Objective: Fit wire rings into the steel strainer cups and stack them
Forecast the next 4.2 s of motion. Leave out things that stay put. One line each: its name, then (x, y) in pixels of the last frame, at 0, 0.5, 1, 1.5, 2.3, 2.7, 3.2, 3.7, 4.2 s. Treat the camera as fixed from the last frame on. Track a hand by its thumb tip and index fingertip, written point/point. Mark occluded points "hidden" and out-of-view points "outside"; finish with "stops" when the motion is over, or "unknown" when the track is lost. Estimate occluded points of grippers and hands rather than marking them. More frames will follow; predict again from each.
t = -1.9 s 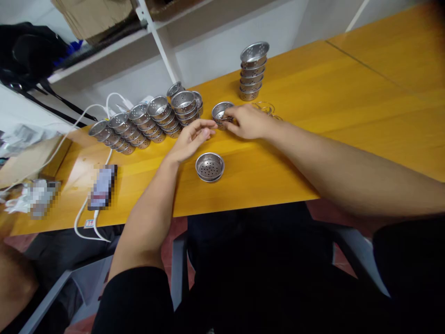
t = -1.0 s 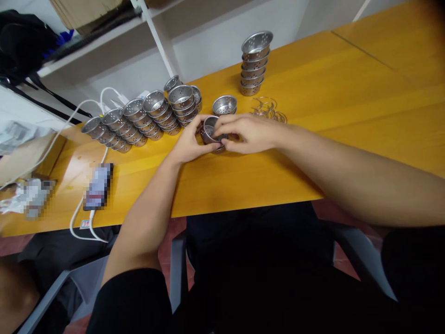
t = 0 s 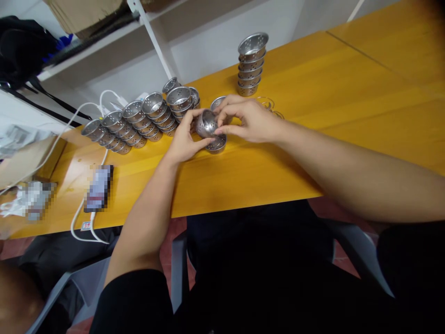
perforated steel strainer cup: (207, 123) (203, 119) (209, 116) (222, 99) (225, 99) stops
perforated steel strainer cup: (216, 144) (216, 144) (216, 144) (214, 142) (213, 134) (212, 133) (207, 130) stops
left hand: (216, 143)/(207, 111) (210, 136)/(199, 107) (212, 135)/(209, 108) (220, 161)/(217, 125) (219, 150)/(212, 121) stops
right hand: (212, 136)/(213, 130) (245, 126)/(255, 115) (214, 130)/(208, 129) (216, 115)/(219, 113) (222, 119)/(216, 114) (221, 120)/(218, 117) (216, 137)/(209, 136) (212, 142)/(216, 138) (210, 141)/(216, 135)

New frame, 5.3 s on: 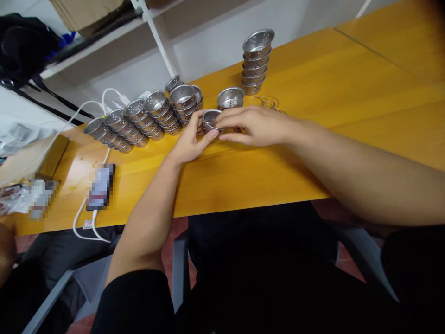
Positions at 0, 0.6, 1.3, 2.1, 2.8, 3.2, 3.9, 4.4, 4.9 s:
perforated steel strainer cup: (211, 121) (229, 89) (233, 88) (239, 80) stops
perforated steel strainer cup: (199, 95) (199, 95) (199, 95) (201, 97) (200, 88) (208, 117) (206, 122) (212, 132) (212, 132)
left hand: (216, 136)/(215, 113) (220, 138)/(215, 120) (219, 139)/(214, 123) (216, 140)/(214, 129) (219, 136)/(210, 110) (214, 132)/(208, 110) (211, 136)/(210, 113) (218, 149)/(214, 119) (218, 139)/(209, 125)
right hand: (220, 141)/(212, 139) (221, 110)/(225, 107) (230, 97)/(223, 85) (205, 103)/(200, 103) (214, 104)/(206, 103) (214, 136)/(212, 130) (204, 138)/(217, 132) (215, 143)/(226, 136) (246, 127)/(254, 120)

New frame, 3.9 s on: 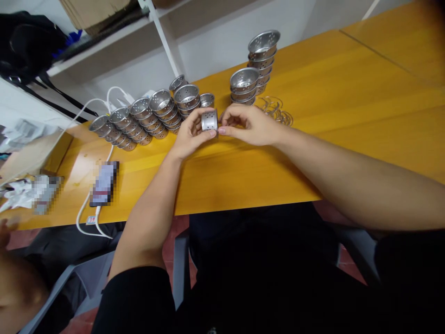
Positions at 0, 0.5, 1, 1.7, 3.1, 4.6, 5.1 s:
perforated steel strainer cup: (209, 121) (216, 131) (215, 131) (218, 117) (239, 69) (230, 51) (230, 51)
perforated steel strainer cup: (177, 83) (177, 83) (177, 83) (177, 83) (177, 83) (179, 86) (209, 91)
left hand: (215, 134)/(213, 112) (221, 148)/(218, 118) (221, 139)/(212, 124) (216, 136)/(210, 108) (223, 144)/(218, 123) (224, 146)/(222, 132) (223, 145)/(221, 132)
right hand: (207, 137)/(220, 131) (218, 142)/(229, 135) (249, 126)/(257, 120) (222, 132)/(220, 134) (238, 88)/(239, 90) (180, 99)/(180, 90) (211, 97)/(213, 94)

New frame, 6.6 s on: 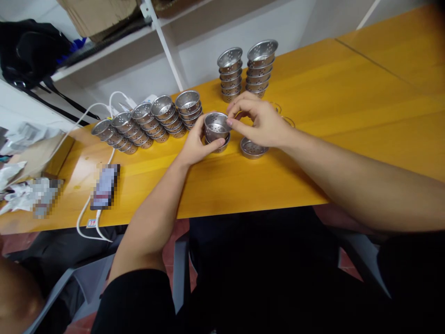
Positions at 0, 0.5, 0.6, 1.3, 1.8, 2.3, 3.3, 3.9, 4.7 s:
perforated steel strainer cup: (217, 126) (213, 123) (213, 123) (214, 123) (220, 116) (235, 110) (238, 117) stops
perforated steel strainer cup: (218, 145) (218, 145) (218, 145) (218, 145) (218, 145) (218, 136) (215, 128) (220, 124) (219, 123)
left hand: (223, 145)/(217, 115) (206, 136)/(212, 113) (206, 137)/(212, 114) (212, 140)/(207, 112) (217, 136)/(213, 107) (228, 152)/(218, 125) (228, 144)/(214, 115) (226, 142)/(218, 110) (224, 140)/(213, 110)
right hand: (217, 125)/(220, 122) (220, 139)/(219, 134) (220, 140)/(220, 136) (238, 121)/(246, 118) (228, 134)/(221, 126) (236, 120)/(232, 120) (216, 143)/(216, 144) (219, 138)/(222, 128) (242, 119)/(238, 107)

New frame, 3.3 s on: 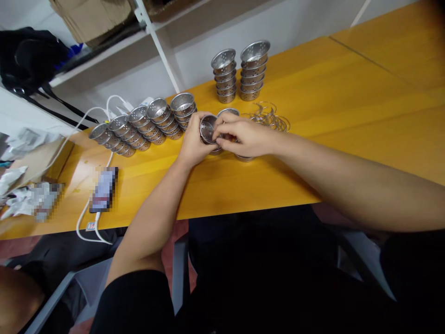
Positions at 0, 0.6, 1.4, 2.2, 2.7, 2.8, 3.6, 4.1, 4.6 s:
perforated steel strainer cup: (209, 129) (214, 125) (214, 124) (228, 106) (225, 111) stops
perforated steel strainer cup: (216, 150) (216, 150) (216, 150) (214, 143) (214, 134) (214, 132) (210, 130) (213, 130) (214, 132)
left hand: (224, 144)/(210, 116) (222, 142)/(213, 111) (221, 141)/(209, 111) (222, 162)/(214, 121) (224, 150)/(211, 118) (224, 148)/(212, 119) (221, 145)/(213, 119) stops
right hand: (212, 144)/(213, 144) (215, 139)/(218, 129) (237, 119)/(234, 108) (226, 116)/(225, 113) (226, 126)/(226, 122) (227, 126)/(226, 122) (214, 141)/(217, 134) (211, 144)/(217, 131) (246, 124)/(255, 112)

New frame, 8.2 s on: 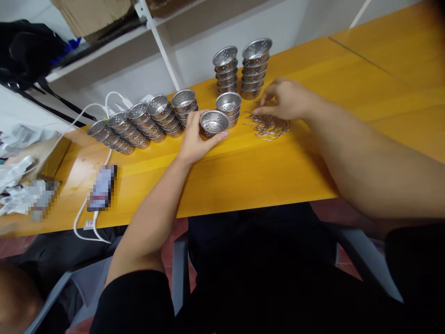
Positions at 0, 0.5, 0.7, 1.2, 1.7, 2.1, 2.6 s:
perforated steel strainer cup: (213, 123) (228, 123) (228, 118) (227, 92) (227, 99) stops
left hand: (223, 138)/(209, 113) (215, 130)/(210, 115) (215, 131)/(211, 114) (218, 131)/(212, 116) (221, 133)/(216, 118) (222, 134)/(217, 121) (221, 135)/(217, 123)
right hand: (253, 111)/(259, 108) (230, 134)/(222, 124) (222, 138)/(217, 133) (222, 114)/(223, 110) (219, 118)/(223, 116) (219, 124)/(224, 118) (253, 57)/(252, 40)

